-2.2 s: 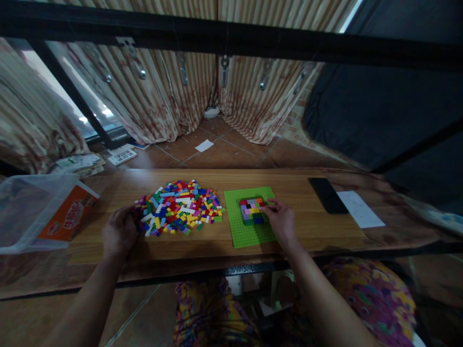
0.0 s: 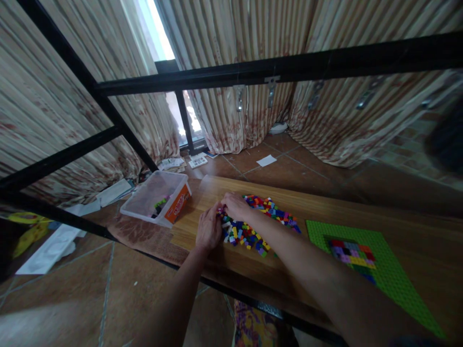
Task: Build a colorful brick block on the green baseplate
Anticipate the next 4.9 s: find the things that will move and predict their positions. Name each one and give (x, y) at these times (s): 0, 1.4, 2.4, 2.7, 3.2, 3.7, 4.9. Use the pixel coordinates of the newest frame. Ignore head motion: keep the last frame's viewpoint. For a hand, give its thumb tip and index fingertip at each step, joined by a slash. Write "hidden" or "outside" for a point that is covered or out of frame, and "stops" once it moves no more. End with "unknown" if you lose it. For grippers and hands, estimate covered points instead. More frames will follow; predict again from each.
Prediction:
small pink brick: (222, 205) (374, 263) (368, 257) (366, 258) (366, 258) hidden (372, 263)
right hand: (225, 208)/(222, 210) (383, 266)/(375, 265) (373, 260)/(370, 259) (370, 257)/(375, 256) (368, 256)/(377, 255) (352, 248)/(350, 245) (243, 215)/(240, 219)

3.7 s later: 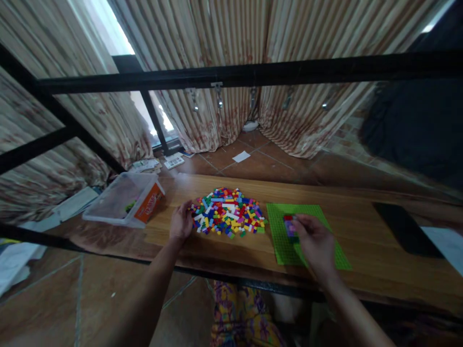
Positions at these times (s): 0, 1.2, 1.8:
right hand: (293, 220)/(294, 218) (213, 207)/(211, 211) (217, 210)/(212, 214)

